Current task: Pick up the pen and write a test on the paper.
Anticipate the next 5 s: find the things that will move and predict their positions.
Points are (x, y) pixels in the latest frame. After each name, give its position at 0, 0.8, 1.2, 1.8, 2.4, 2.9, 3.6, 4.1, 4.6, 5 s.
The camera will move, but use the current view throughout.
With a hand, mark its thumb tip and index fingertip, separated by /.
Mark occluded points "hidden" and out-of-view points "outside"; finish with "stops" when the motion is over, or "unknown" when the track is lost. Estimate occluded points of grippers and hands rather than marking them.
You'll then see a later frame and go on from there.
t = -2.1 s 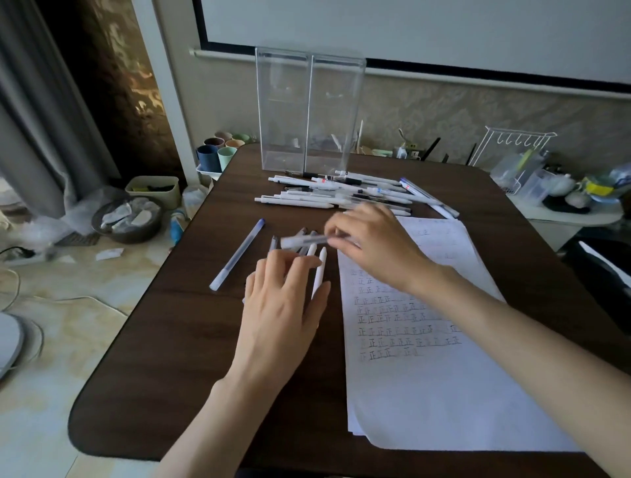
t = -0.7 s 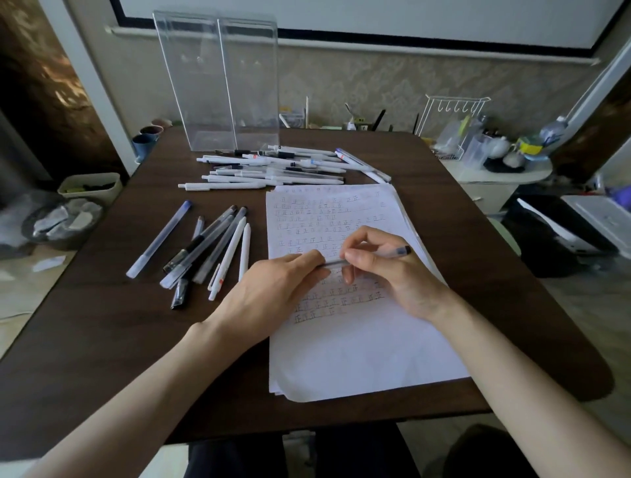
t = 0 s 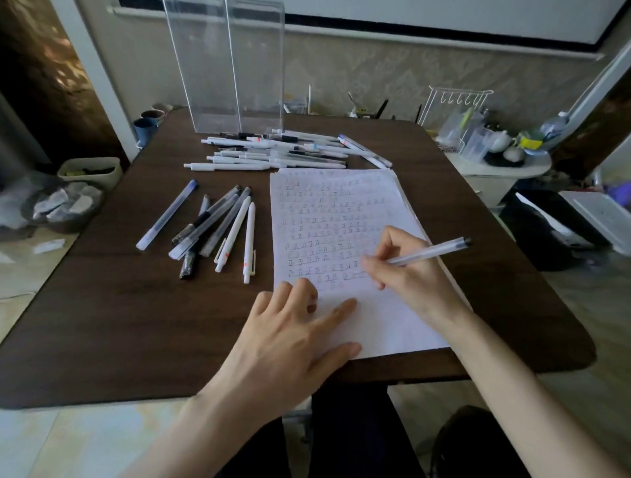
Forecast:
translucent gel pen with black end: (417, 256) (413, 259) (413, 258) (413, 256) (375, 271) (351, 254) (237, 208) (236, 203) (234, 213) (234, 213)
white click pen with blue label: (227, 167) (227, 167) (227, 167) (227, 167) (227, 167) (227, 167) (226, 166) (241, 156) (351, 230) (353, 219)
left hand: (354, 340)/(345, 300) (349, 337)/(339, 295) (349, 337)/(340, 294) (345, 330)/(342, 287) (311, 301)/(311, 284) (303, 295)/(307, 299) (222, 222)/(205, 216) (224, 217)/(206, 208) (315, 279)/(309, 259) (319, 296)/(310, 275)
right hand: (358, 258)/(381, 268) (361, 261)/(385, 273) (363, 259)/(383, 271) (364, 261)/(388, 272) (347, 238)/(331, 280) (312, 231)/(308, 281) (268, 161)/(266, 161) (267, 153)/(274, 152) (356, 236)/(356, 214) (319, 217)/(333, 220)

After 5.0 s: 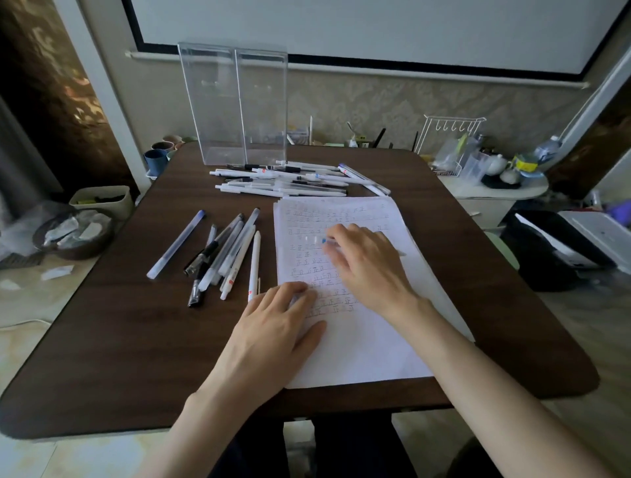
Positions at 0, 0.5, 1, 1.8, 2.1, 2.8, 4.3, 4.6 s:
white click pen with blue label: (353, 245) (366, 258) (421, 273) (419, 277) (420, 277) (432, 274) (251, 259) (257, 259)
white click pen with blue label: hidden hidden hidden (310, 197) (310, 197) (310, 197) (291, 191) (303, 194)
left hand: (321, 321)/(312, 300) (320, 321)/(312, 300) (381, 388)/(373, 338) (386, 407)/(372, 337) (388, 408)/(374, 337) (392, 406)/(375, 336) (274, 300)/(268, 270) (271, 297)/(267, 274)
right hand: (320, 244)/(334, 246) (322, 247)/(341, 241) (356, 267)/(371, 277) (367, 285)/(388, 297) (366, 282)/(387, 295) (368, 263)/(386, 286) (311, 185)/(302, 185) (273, 196)/(279, 194)

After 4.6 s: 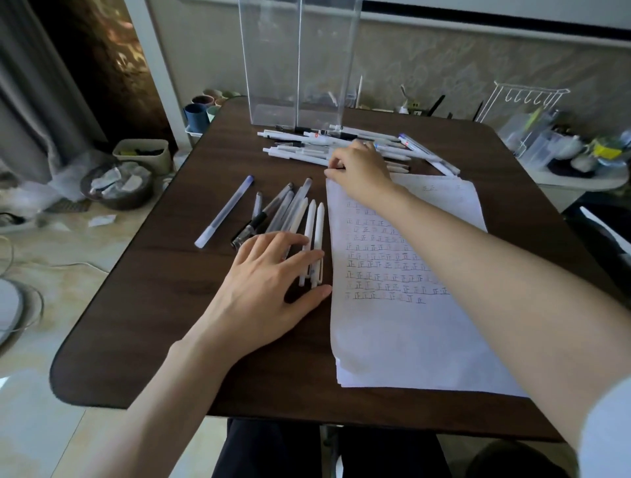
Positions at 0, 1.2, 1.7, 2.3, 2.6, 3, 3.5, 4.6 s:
white click pen with blue label: (360, 168) (410, 239) (474, 250) (558, 251) (515, 269) (510, 272) (509, 273) (444, 305)
left hand: (329, 287)/(320, 257) (355, 239)/(365, 221) (368, 256)/(381, 244) (435, 357)/(444, 308) (424, 362)/(444, 311) (423, 360)/(440, 309) (424, 358)/(437, 308) (425, 375)/(440, 291)
right hand: (327, 167)/(333, 164) (427, 252)/(421, 244) (413, 245)/(458, 262) (499, 224)/(468, 259) (439, 269)/(467, 288) (439, 269)/(467, 288) (437, 270)/(468, 289) (425, 275)/(416, 241)

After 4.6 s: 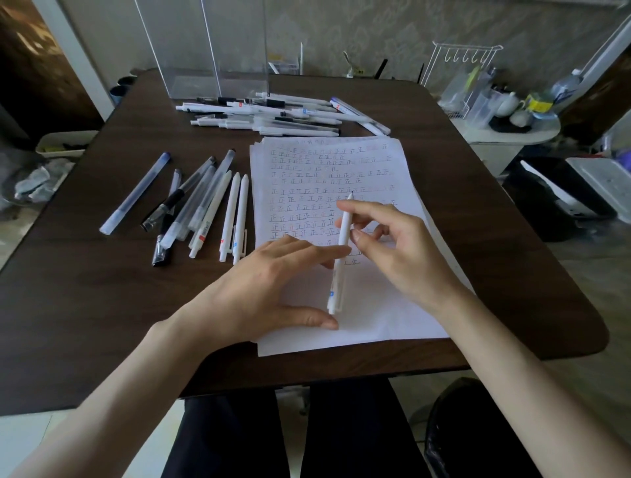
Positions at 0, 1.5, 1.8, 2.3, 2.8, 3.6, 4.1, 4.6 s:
white click pen with blue label: (341, 253) (201, 184) (225, 202) stops
white click pen with red label: (298, 132) (293, 132) (311, 131) (340, 221) (353, 216) (370, 237) (432, 227) (418, 209)
left hand: (339, 326)/(354, 244) (253, 227)/(259, 220) (263, 222)/(256, 207) (302, 230)/(300, 223) (308, 243)/(286, 199) (327, 273)/(319, 246) (336, 283)/(323, 241) (346, 321)/(362, 279)
right hand: (349, 233)/(335, 199) (293, 121)/(293, 123) (319, 130)/(316, 126) (361, 231)/(361, 211) (327, 222)/(337, 219) (329, 232)/(366, 215) (348, 216)/(364, 236) (361, 233)/(386, 245)

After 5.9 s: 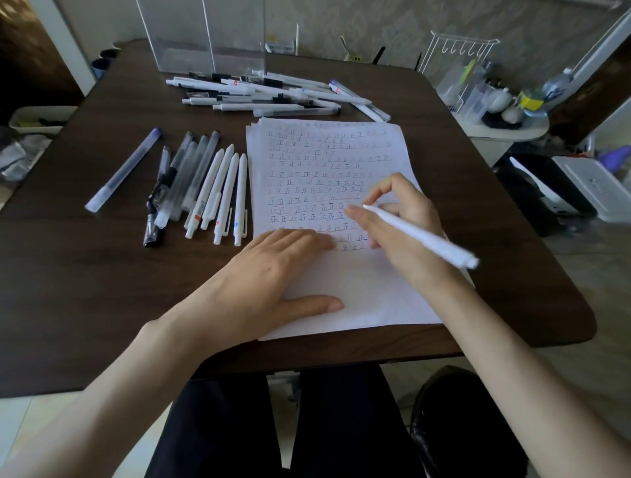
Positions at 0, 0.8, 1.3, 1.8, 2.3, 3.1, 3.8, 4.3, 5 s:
white click pen with red label: (422, 236) (250, 149) (219, 187) stops
translucent gel pen with black end: (297, 112) (297, 112) (297, 112) (304, 116) (316, 219) (382, 234) (435, 215) stops
left hand: (345, 302)/(340, 245) (264, 215)/(262, 173) (287, 234)/(290, 219) (285, 238)/(291, 227) (300, 222)/(289, 196) (331, 250)/(317, 240) (375, 301)/(362, 262) stops
right hand: (347, 205)/(366, 205) (339, 226)/(326, 172) (308, 128)/(290, 126) (318, 107)/(312, 104) (330, 235)/(320, 223) (367, 227)/(340, 231) (384, 219)/(406, 234) (386, 220)/(409, 232) (390, 219)/(413, 232)

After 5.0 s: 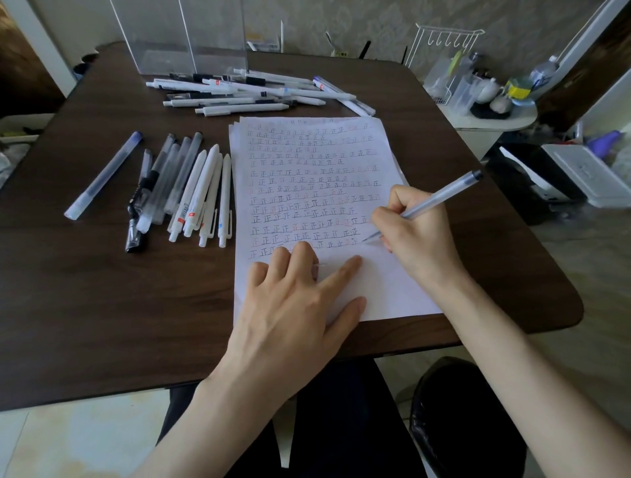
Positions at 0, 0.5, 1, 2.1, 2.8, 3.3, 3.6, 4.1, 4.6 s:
translucent gel pen with black end: (424, 206) (422, 201) (439, 202) (427, 209) (439, 206) (408, 217) (375, 191) (180, 168) (185, 161)
clear pen cap: (315, 270) (294, 255) (323, 276) (373, 272) (350, 264) (348, 270) (324, 258) hidden hidden
left hand: (360, 294)/(350, 257) (315, 257)/(305, 262) (342, 272)/(324, 288) (379, 277)/(372, 259) (363, 263)/(337, 288) (363, 265)/(335, 293) (337, 255)/(314, 292) (193, 200)/(182, 200) (224, 204)/(218, 196)
right hand: (375, 213)/(399, 225) (398, 164)/(367, 206) (388, 175)/(384, 203) (366, 205)/(386, 231) (368, 196)/(402, 221) (342, 226)/(378, 245) (310, 214)/(349, 232) (282, 84)/(282, 114) (240, 104)/(242, 100)

